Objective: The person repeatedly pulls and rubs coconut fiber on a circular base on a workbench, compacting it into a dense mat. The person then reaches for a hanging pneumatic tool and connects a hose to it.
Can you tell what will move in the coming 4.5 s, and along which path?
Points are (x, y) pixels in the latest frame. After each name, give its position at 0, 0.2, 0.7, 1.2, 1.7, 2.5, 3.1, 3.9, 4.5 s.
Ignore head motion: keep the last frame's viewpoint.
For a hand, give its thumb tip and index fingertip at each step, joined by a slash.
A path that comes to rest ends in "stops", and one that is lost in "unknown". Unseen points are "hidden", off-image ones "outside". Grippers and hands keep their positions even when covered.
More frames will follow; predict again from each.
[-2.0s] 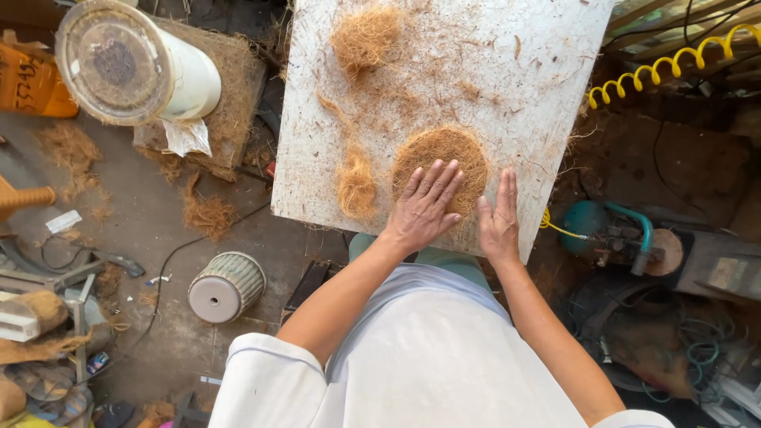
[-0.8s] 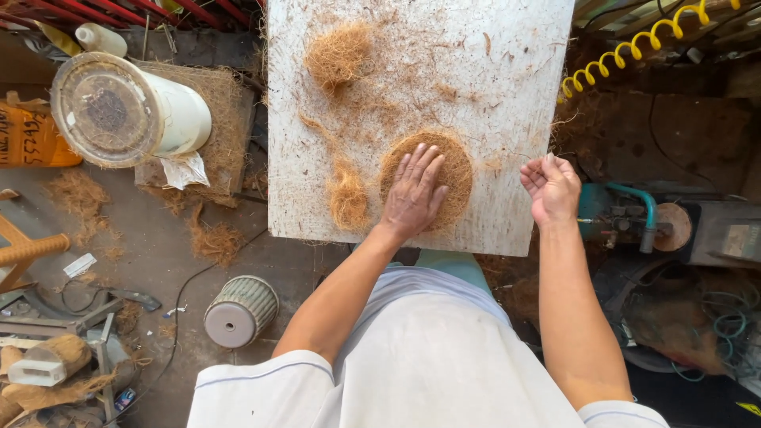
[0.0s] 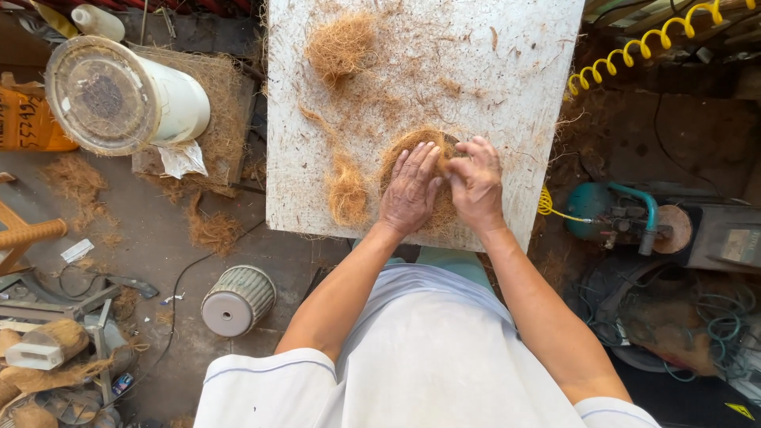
left hand: (441, 180)/(440, 151) (435, 177)/(443, 157) (435, 177)/(440, 158) (440, 177)/(436, 154) (442, 176)/(435, 157) (440, 176)/(436, 151) (443, 176)/(451, 153) (445, 179)/(438, 141) (393, 168)/(385, 136)
right hand: (448, 166)/(448, 171) (444, 177)/(440, 177) (449, 154)/(453, 153) (457, 150)/(457, 153) (471, 137)/(468, 140) (460, 151)/(468, 132) (462, 151)/(465, 160) (446, 177)/(445, 144) (431, 198)/(440, 157)

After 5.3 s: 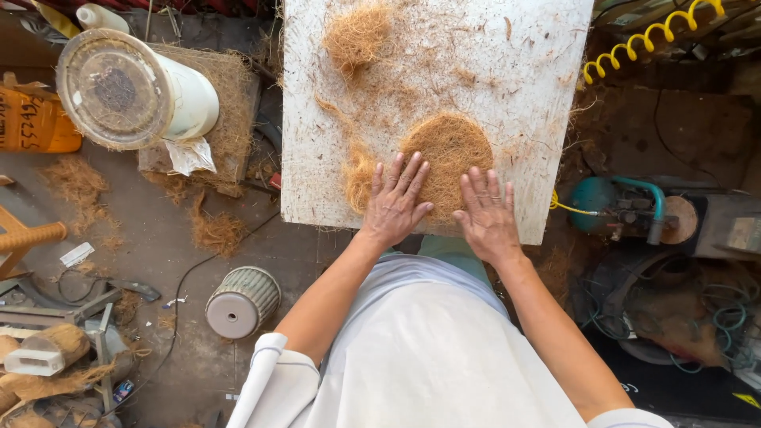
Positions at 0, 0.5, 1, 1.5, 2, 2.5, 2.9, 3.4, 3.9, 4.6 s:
left hand: (435, 204)/(428, 165) (440, 193)/(434, 153) (448, 184)/(433, 137) (445, 181)/(433, 136) (349, 164)/(331, 141) (370, 187)/(360, 172) (397, 183)/(394, 186) (383, 180)/(385, 177) (441, 214)/(437, 170) (436, 203)/(431, 164)
right hand: (454, 215)/(461, 178) (465, 177)/(472, 153) (441, 175)/(459, 138) (450, 160)/(452, 133) (500, 178)/(508, 150) (436, 204)/(447, 170) (426, 203)/(434, 169) (428, 201)/(439, 168) (441, 199)/(459, 166) (451, 190)/(469, 155)

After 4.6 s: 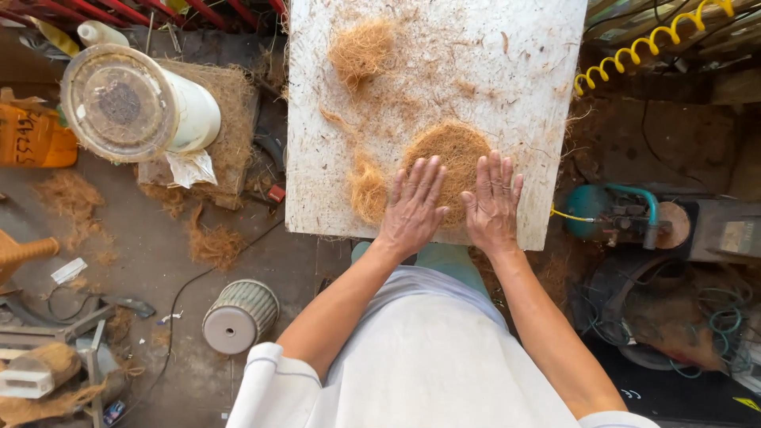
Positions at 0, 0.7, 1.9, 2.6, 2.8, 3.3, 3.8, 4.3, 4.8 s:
yellow coiled air hose: (633, 53) (633, 53) (633, 53) (599, 78) (603, 80) (644, 93) (659, 122) (648, 155) (610, 184)
left hand: (447, 208)/(442, 169) (520, 169)/(510, 111) outside outside outside outside outside outside outside
right hand: (462, 194)/(480, 160) (642, 127)/(667, 102) outside outside outside outside outside outside outside

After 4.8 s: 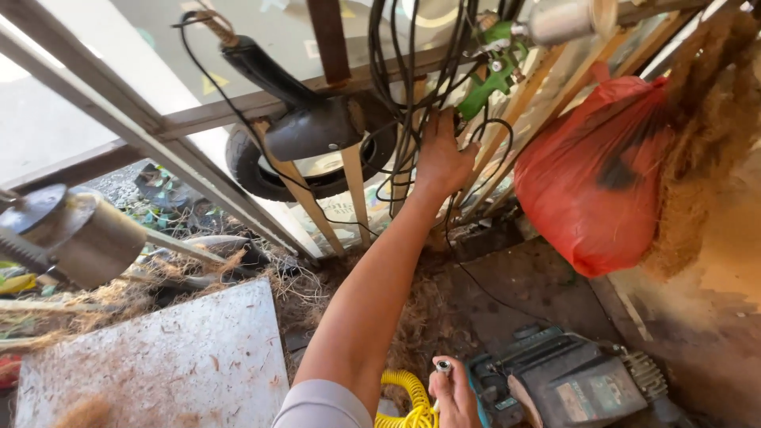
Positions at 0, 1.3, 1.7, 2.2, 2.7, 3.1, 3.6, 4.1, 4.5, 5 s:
yellow coiled air hose: (410, 404) outside outside outside outside outside outside outside outside outside
metal spray gun with canister: (65, 235) outside outside outside outside hidden hidden hidden hidden hidden
left hand: (477, 142)/(449, 106) outside outside outside unknown
right hand: (441, 371)/(435, 363) (345, 421)/(344, 409) outside outside outside outside outside outside outside outside

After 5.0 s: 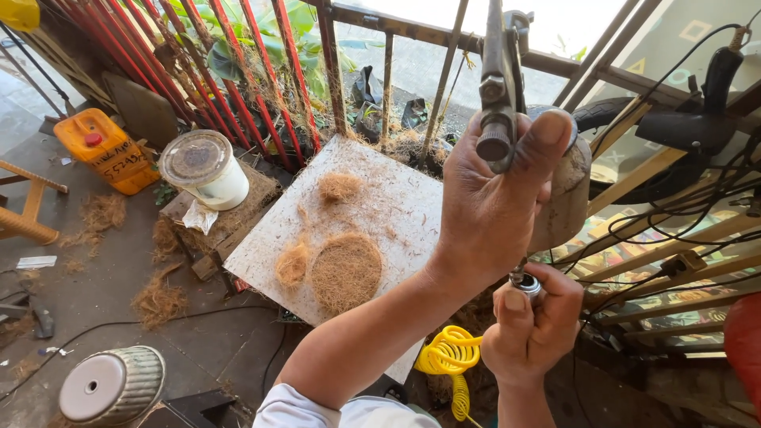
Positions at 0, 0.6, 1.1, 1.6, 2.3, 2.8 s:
yellow coiled air hose: (451, 355) (448, 344) (452, 356) (463, 376) outside hidden
metal spray gun with canister: (526, 149) (538, 141) (579, 178) (546, 196) (499, 331) (493, 384)
left hand: (555, 130)/(541, 158) (568, 142)/(544, 167) (604, 193)/(584, 208) (611, 243)/(573, 230) (501, 376)/(500, 356) (473, 381)/(467, 340)
right hand: (517, 288)/(528, 273) (507, 282)/(513, 275) (529, 309)/(525, 324) (544, 303)/(537, 326) (502, 352)/(507, 332) (531, 415)/(501, 389)

